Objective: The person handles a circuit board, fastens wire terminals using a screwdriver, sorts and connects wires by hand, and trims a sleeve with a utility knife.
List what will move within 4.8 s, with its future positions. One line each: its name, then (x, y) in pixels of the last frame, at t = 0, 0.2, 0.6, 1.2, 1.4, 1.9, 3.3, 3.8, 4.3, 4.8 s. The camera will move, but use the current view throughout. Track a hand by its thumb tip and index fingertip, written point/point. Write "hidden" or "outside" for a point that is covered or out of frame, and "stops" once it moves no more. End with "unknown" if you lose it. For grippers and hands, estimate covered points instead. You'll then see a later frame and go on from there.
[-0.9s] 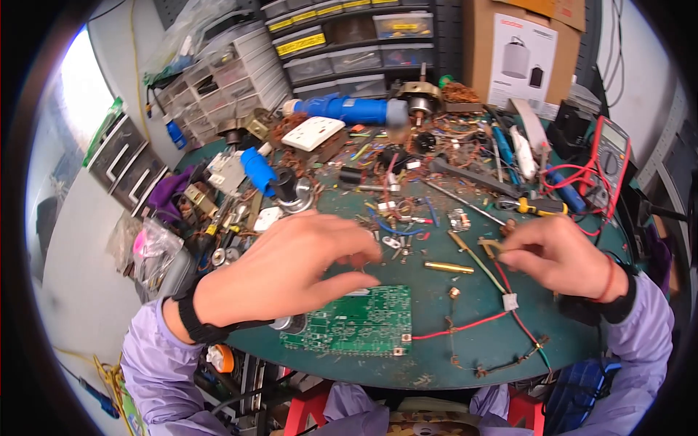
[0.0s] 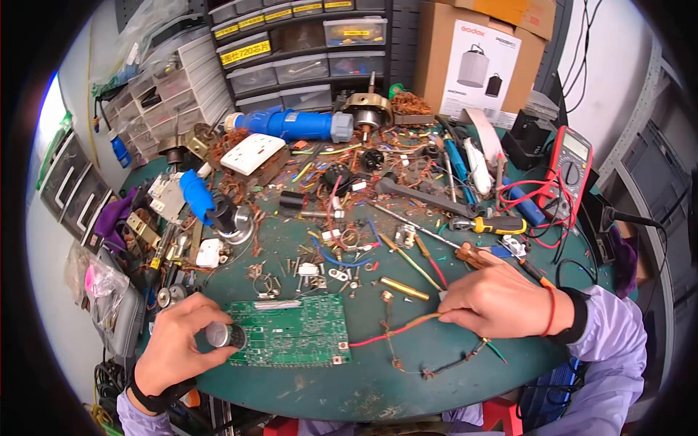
short yellow-brown sleeve: (423, 318) (411, 311) (429, 324) (470, 307) (467, 300) (399, 252) (404, 239) (402, 226) (415, 248) (418, 268)
utility knife blade with blue tape grip: (493, 251) (493, 251) (493, 251) (493, 251) (493, 251) (493, 251) (493, 251) (493, 251) (493, 254) (508, 249)
black and orange handled tool: (534, 271) (534, 271) (534, 271) (532, 268) (532, 267) (530, 263) (533, 297) stops
small white metal plate: (513, 246) (513, 246) (513, 246) (513, 246) (513, 246) (513, 246) (517, 245) (424, 214) stops
left hand: (230, 352)/(225, 325) (224, 345)/(220, 315) (361, 397)/(361, 351) (439, 318)/(446, 298) (431, 307)/(436, 294) (389, 272)/(383, 259) (398, 265)/(390, 247) (392, 254)/(385, 234) (404, 271)/(401, 251) (403, 284)/(396, 271)
right hand: (450, 318)/(449, 315) (441, 310)/(443, 308) (462, 323)/(474, 313) (494, 309)/(493, 303) (491, 307)/(490, 297) (544, 274)/(543, 267) (532, 245)/(532, 239) (464, 215)/(464, 206) (516, 264)/(516, 253) (530, 262)/(527, 250)

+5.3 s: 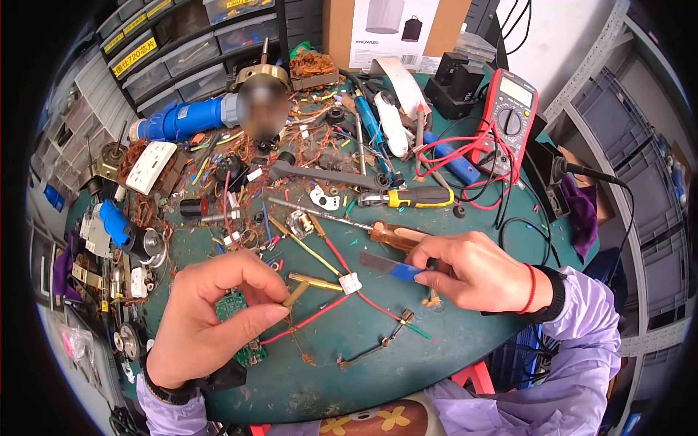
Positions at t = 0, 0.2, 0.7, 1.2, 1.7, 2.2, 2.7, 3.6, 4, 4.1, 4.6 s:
short yellow-brown sleeve: (296, 294) (295, 293) (299, 293) (302, 296) (262, 267) (294, 268) (297, 238) (297, 253) (297, 259) (298, 259) (295, 239)
utility knife blade with blue tape grip: (395, 268) (400, 246) (425, 218) (407, 277) (346, 249) (334, 201) (347, 206) (336, 255) (334, 251) (335, 249) (345, 229)
long screwdriver with brown handle: (371, 229) (376, 215) (349, 210) stops
left hand: (283, 312)/(276, 299) (282, 312)/(278, 298) (285, 312)/(279, 298) (286, 314)/(276, 303) (257, 297)/(249, 281) (282, 292)/(281, 279) (290, 254)/(297, 248) (278, 250)/(300, 253) (283, 252)/(301, 258) (286, 252)/(300, 259) (282, 250)/(296, 246)
right hand: (429, 282)/(430, 270) (431, 257)/(435, 246) (449, 235)/(451, 229) (437, 280)/(438, 272) (379, 247)/(381, 238) (362, 215)/(354, 212) (357, 228)/(353, 235) (329, 281)/(313, 227) (330, 277)/(301, 215) (332, 274)/(301, 218) (340, 251)/(321, 198)

